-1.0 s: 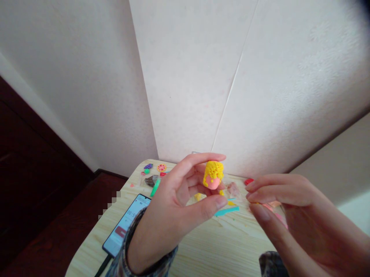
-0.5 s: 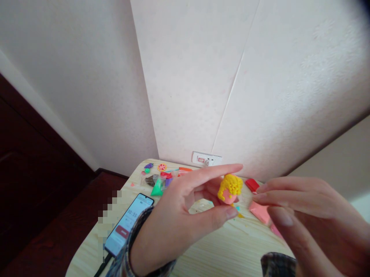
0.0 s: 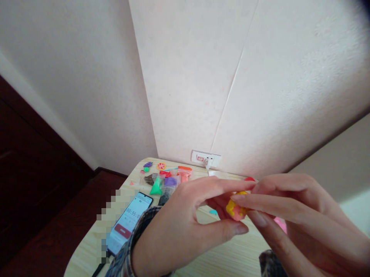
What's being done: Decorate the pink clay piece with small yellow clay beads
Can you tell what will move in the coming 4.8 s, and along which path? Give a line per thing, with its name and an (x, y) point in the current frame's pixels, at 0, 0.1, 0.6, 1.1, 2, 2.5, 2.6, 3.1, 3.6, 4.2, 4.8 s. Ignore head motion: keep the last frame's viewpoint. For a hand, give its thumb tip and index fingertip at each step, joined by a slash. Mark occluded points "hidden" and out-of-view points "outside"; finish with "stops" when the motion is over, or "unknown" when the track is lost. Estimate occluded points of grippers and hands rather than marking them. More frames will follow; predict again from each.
pink clay piece covered with yellow beads: (236, 209) (236, 208) (234, 210) (187, 174) (166, 182) (181, 177) (187, 176) (208, 169) (206, 171) (213, 177) (223, 188)
left hand: (257, 229)/(261, 185) (255, 228)/(261, 189) (253, 222)/(259, 194) (194, 189)/(197, 167) (175, 193)/(176, 176) (191, 186)/(194, 171) (197, 185)/(200, 169) (219, 181)/(219, 161) (215, 182)/(218, 163) (220, 190)/(225, 169) (233, 200)/(240, 178)
right hand: (256, 213)/(233, 209) (254, 210)/(231, 207) (243, 210)/(224, 200) unknown

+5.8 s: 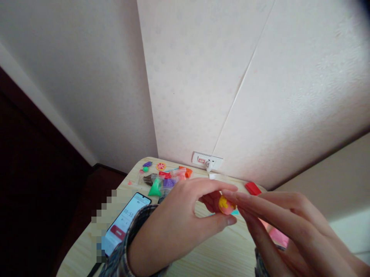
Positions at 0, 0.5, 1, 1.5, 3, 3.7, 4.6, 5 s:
pink clay piece covered with yellow beads: (227, 205) (227, 202) (228, 203) (221, 188) (224, 192) (224, 194) (222, 194) (227, 198)
tiny yellow clay bead: hidden hidden hidden hidden (241, 218) (241, 216) (260, 210) (288, 192)
left hand: (239, 218)/(248, 202) (239, 217)/(245, 193) (239, 219)/(245, 196) (240, 208)/(242, 177) (248, 215)/(246, 184) (246, 214)/(243, 183) (246, 218)/(242, 184) (248, 223)/(251, 191)
right hand: (248, 226)/(236, 196) (258, 216)/(230, 203) (264, 221)/(232, 205) (248, 214)/(241, 206) (250, 215)/(245, 226) (249, 220)/(240, 218) (260, 212)/(260, 215) (292, 190)/(270, 197)

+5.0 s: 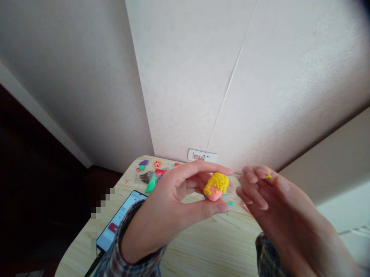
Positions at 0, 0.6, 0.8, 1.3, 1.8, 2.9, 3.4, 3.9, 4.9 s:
pink clay piece covered with yellow beads: (216, 186) (218, 187) (220, 190) (220, 191) (225, 194) (245, 215) (274, 246) (276, 250) (273, 245)
small lump of yellow clay: hidden hidden hidden hidden hidden (229, 233) (249, 256) (250, 259) (246, 254)
tiny yellow clay bead: (269, 177) hidden hidden hidden hidden (287, 214) hidden hidden (264, 217)
left hand: (234, 208)/(237, 178) (232, 205)/(238, 178) (234, 207)/(242, 183) (234, 207)/(241, 184) (241, 209)/(246, 182) (258, 227)/(254, 226) unknown
right hand: (272, 175)/(254, 183) (281, 180)/(266, 198) (279, 187)/(268, 203) (288, 180)/(266, 200) (250, 193)/(252, 195) (287, 205)/(269, 220) (277, 225)/(265, 231) (281, 228)/(268, 235) (309, 241)/(263, 228)

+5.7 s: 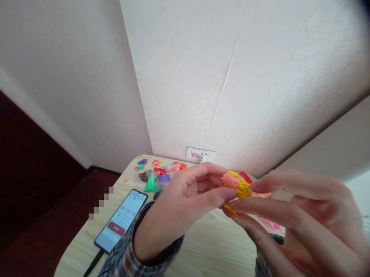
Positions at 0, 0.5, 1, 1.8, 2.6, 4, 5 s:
pink clay piece covered with yellow beads: (237, 184) (232, 183) (232, 181) (229, 181) (232, 175) (234, 179) (205, 161)
small lump of yellow clay: (230, 209) (227, 204) (230, 198) (229, 203) (230, 195) (231, 198) (203, 181)
left hand: (252, 201)/(245, 186) (244, 192)/(229, 186) (245, 193)/(228, 185) (246, 188)/(229, 187) (240, 180)/(232, 182) (245, 185)/(232, 186) (217, 165)/(202, 171)

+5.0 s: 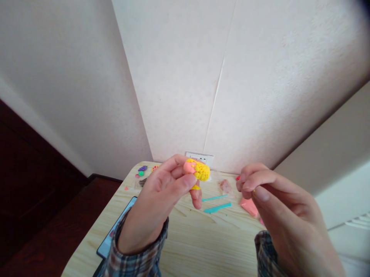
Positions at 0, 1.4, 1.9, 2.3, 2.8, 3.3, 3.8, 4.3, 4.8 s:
pink clay piece covered with yellow beads: (197, 169) (191, 165) (196, 165) (194, 165) (195, 185) (177, 177) (203, 195) (261, 243) (268, 252)
small lump of yellow clay: (196, 188) (188, 181) (194, 182) (193, 183) (191, 213) (174, 203) (197, 217) (244, 251) (247, 257)
left hand: (207, 173)/(196, 178) (195, 166)/(186, 176) (204, 167)/(192, 176) (202, 168)/(190, 177) (202, 193)/(192, 199) (178, 184)/(175, 189) (203, 203)/(201, 199) (265, 241)/(274, 250) (269, 247)/(286, 251)
right hand: (247, 188)/(242, 195) (212, 182)/(209, 178) (227, 184)/(221, 181) (232, 189)/(225, 190) (240, 212)/(235, 217) (238, 193)/(229, 202) (251, 190)/(246, 197) (268, 220)/(256, 227) (276, 233)/(260, 237)

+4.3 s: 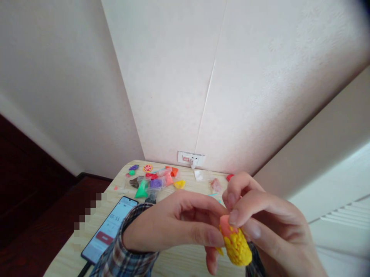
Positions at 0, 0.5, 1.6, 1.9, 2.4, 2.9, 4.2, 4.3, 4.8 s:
pink clay piece covered with yellow beads: (236, 242) (241, 251) (237, 251) (232, 243) (215, 197) (208, 179) (210, 179) (207, 178) (182, 162)
small lump of yellow clay: (220, 251) (222, 256) (221, 257) (217, 250) (205, 211) (206, 194) (207, 195) (204, 194) (180, 177)
tiny yellow clay bead: hidden hidden hidden hidden hidden hidden (223, 196) (226, 194) (232, 181)
left hand: (238, 242)/(248, 249) (242, 247)/(258, 250) (247, 249)/(247, 257) (240, 245)/(249, 249) (216, 200)/(220, 201) (217, 185)/(209, 177) (215, 179)/(206, 180) (212, 176)/(204, 181) (184, 161)/(179, 172)
right hand: (243, 220)/(232, 227) (250, 233)/(235, 237) (243, 232)/(229, 208) (240, 222)/(231, 206) (250, 207)/(245, 207) (214, 199)/(211, 196) (223, 194)/(220, 203) (225, 192)/(223, 200) (231, 178)/(223, 189)

